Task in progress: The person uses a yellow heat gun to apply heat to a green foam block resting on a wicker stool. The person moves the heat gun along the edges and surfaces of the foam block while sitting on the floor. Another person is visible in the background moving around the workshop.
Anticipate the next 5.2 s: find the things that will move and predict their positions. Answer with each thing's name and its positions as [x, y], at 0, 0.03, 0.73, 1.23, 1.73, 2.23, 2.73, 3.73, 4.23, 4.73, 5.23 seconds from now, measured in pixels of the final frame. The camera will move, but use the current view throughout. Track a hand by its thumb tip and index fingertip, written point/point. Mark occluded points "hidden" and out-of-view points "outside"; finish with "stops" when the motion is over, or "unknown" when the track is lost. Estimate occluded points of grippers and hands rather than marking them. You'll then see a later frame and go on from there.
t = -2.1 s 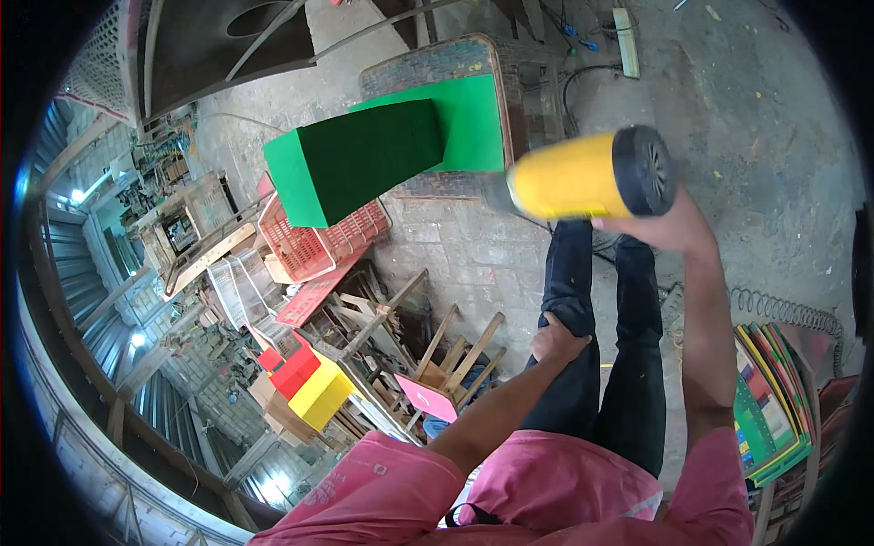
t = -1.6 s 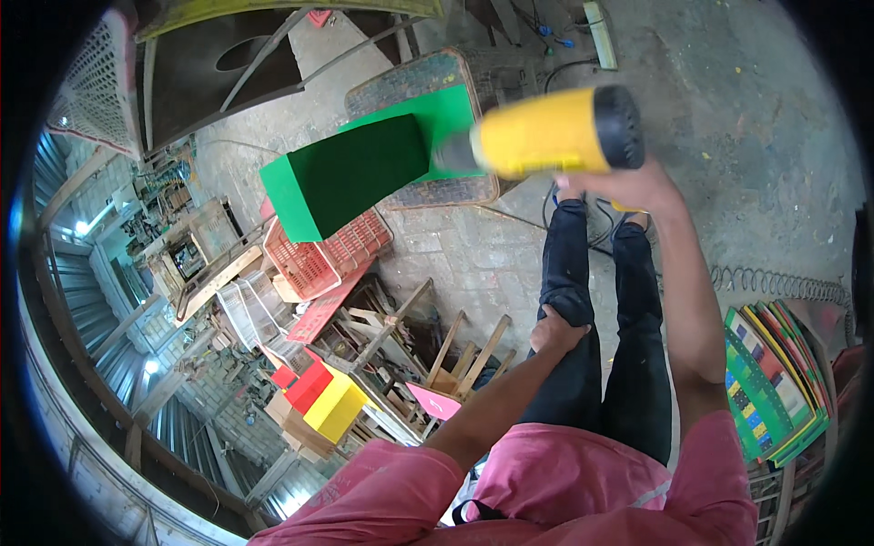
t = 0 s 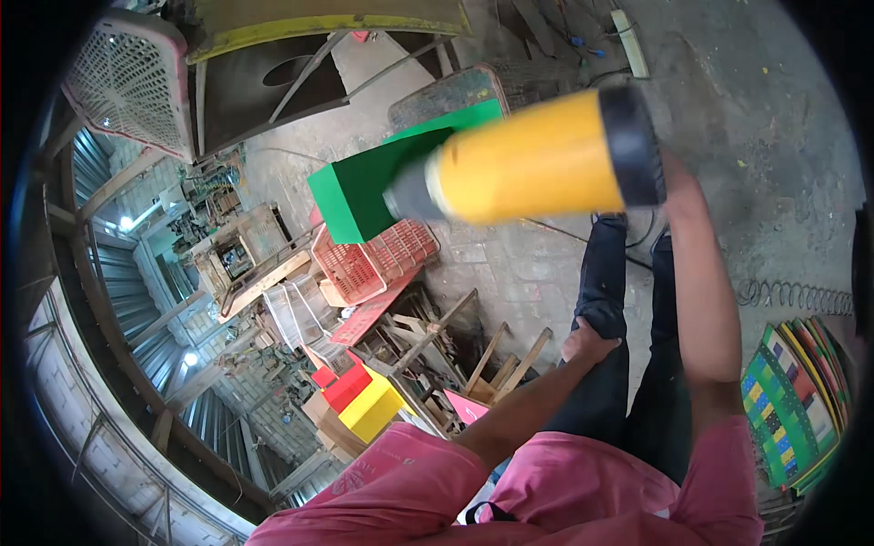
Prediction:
yellow heat gun: [533, 161] [541, 185] [553, 207] [570, 127] [549, 119] [580, 124] [572, 121] [582, 107] [580, 98] [581, 95] [578, 128]
left hand: [616, 342]/[574, 318] [616, 342]/[574, 317] [621, 339]/[580, 315] [683, 295]/[676, 282] [682, 246]/[675, 228] [673, 236]/[666, 216] [672, 239]/[665, 222] [670, 244]/[663, 227] stops
right hand: [576, 188]/[568, 136] [585, 198]/[573, 139] [594, 208]/[577, 149] [600, 132]/[587, 95] [582, 141]/[567, 117] [606, 146]/[591, 118] [606, 146]/[588, 114] [611, 135]/[597, 102] [611, 124]/[599, 96] [617, 120]/[603, 92] [617, 150]/[600, 122]

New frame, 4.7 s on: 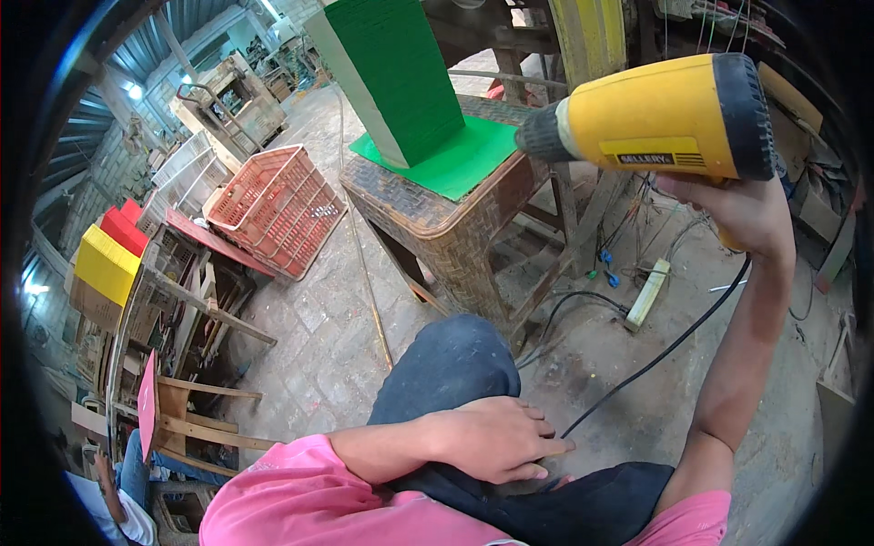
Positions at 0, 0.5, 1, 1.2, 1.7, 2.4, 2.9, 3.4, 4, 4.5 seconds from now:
yellow heat gun: [650, 119] [623, 135] [605, 97] [570, 124] [625, 80] [634, 66] [603, 60] [679, 18] [609, 101] [705, 34]
left hand: [543, 472]/[570, 442] [540, 472]/[562, 444] [537, 471]/[556, 444] [538, 470]/[557, 443] [536, 471]/[554, 445] [533, 469]/[552, 443] [528, 469]/[547, 443] [528, 469]/[545, 441] [536, 474]/[551, 449] [522, 466]/[548, 449]
right hand: [663, 186]/[669, 149] [642, 210]/[647, 164] [608, 159]/[616, 122] [588, 192]/[595, 151] [624, 133]/[634, 105] [631, 120]/[642, 92] [615, 129]/[621, 96] [620, 36]/[617, 13] [623, 172]/[633, 132] [671, 66]/[655, 40]

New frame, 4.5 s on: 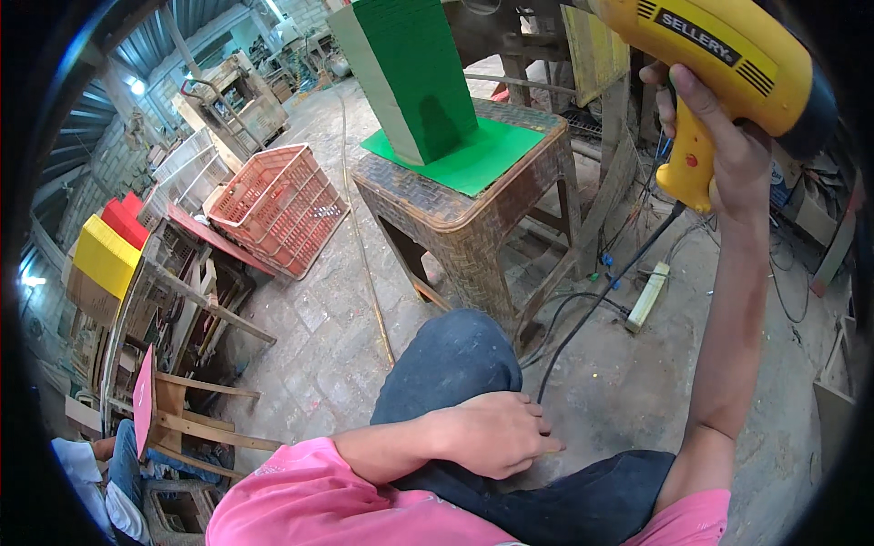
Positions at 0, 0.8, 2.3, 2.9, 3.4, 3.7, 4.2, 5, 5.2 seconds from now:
yellow heat gun: [707, 49] [716, 55] [603, 114] [588, 108] [602, 91] [597, 84] [600, 67] [634, 32] [594, 52]
right hand: [678, 76]/[663, 53] [673, 74]/[669, 58] [617, 182]/[622, 135] [603, 170]/[607, 136] [607, 147]/[614, 121] [603, 143]/[612, 120] [602, 122]/[610, 114] [611, 77]/[622, 72] [601, 111]/[606, 94]

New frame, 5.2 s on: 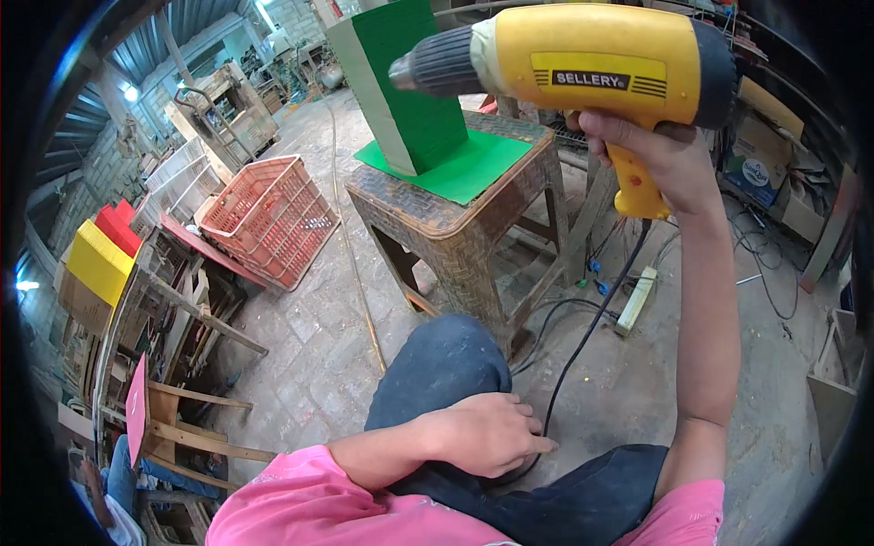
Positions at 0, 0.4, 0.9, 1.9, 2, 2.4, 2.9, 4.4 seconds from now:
yellow heat gun: [580, 66] [565, 113] [572, 123] [574, 111] [557, 119] [564, 122] [603, 79] [597, 152]
right hand: [587, 121]/[591, 104] [577, 165]/[584, 144] [588, 175]/[594, 145] [579, 159]/[587, 140] [574, 168]/[581, 153] [576, 173]/[583, 146] [599, 125]/[608, 111] [628, 209]/[617, 155]

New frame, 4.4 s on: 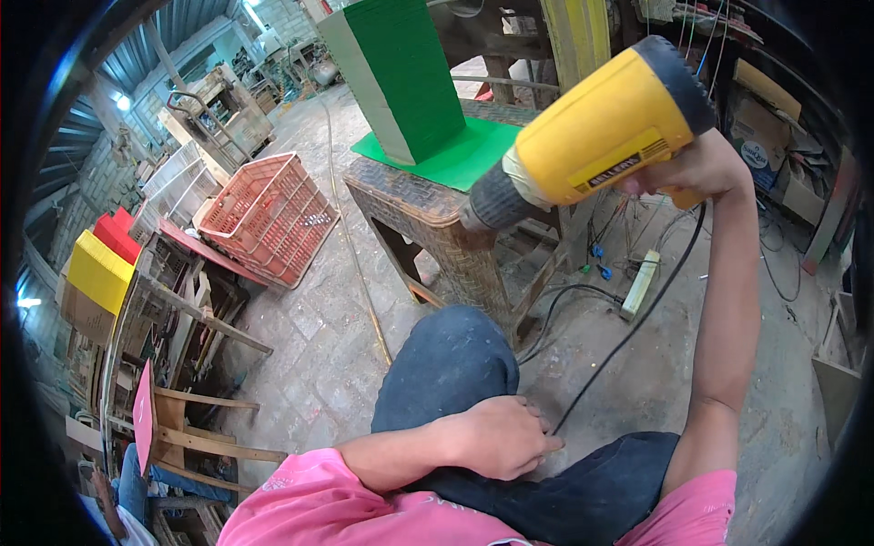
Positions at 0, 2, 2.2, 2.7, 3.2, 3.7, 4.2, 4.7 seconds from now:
yellow heat gun: [598, 134] [652, 217] [635, 203] [621, 115] [617, 78] [614, 74] [570, 92] [606, 46]
left hand: [539, 461]/[553, 440] [526, 510]/[523, 499] [520, 519]/[519, 508] [520, 517]/[520, 509] stops
right hand: [632, 190]/[619, 137] [672, 245]/[657, 201] [668, 247]/[656, 202] [649, 169]/[639, 133] [624, 134]/[633, 116] [621, 122]/[628, 107] [591, 141]/[592, 123] [606, 93]/[610, 82]

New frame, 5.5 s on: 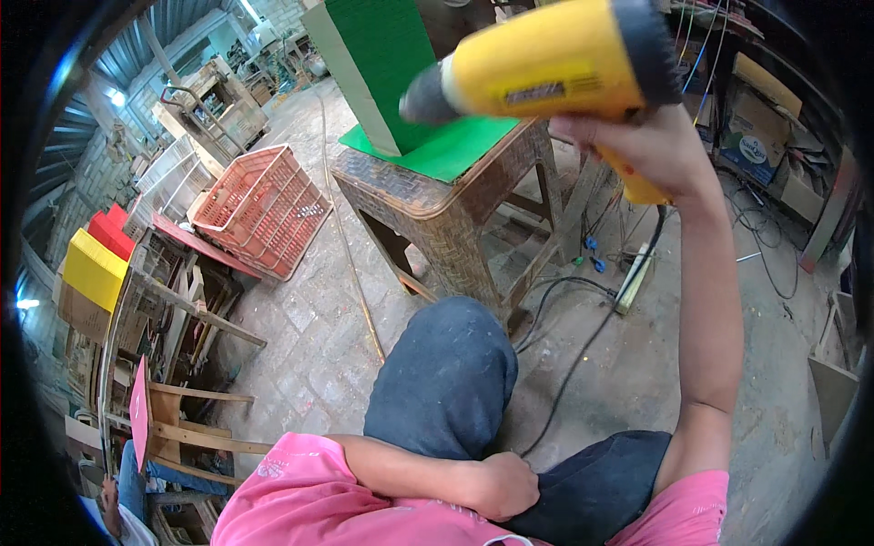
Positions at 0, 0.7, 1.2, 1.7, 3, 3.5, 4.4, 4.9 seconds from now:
yellow heat gun: [546, 66] [556, 72] [591, 61] [576, 77] [581, 63] [604, 56] [574, 56] [606, 29]
right hand: [562, 127]/[568, 100] [568, 131]/[572, 94] [593, 117]/[600, 84] [577, 132]/[586, 110] [572, 112]/[584, 92] [599, 105]/[609, 85] [579, 114]/[586, 90] [589, 76]/[603, 72]

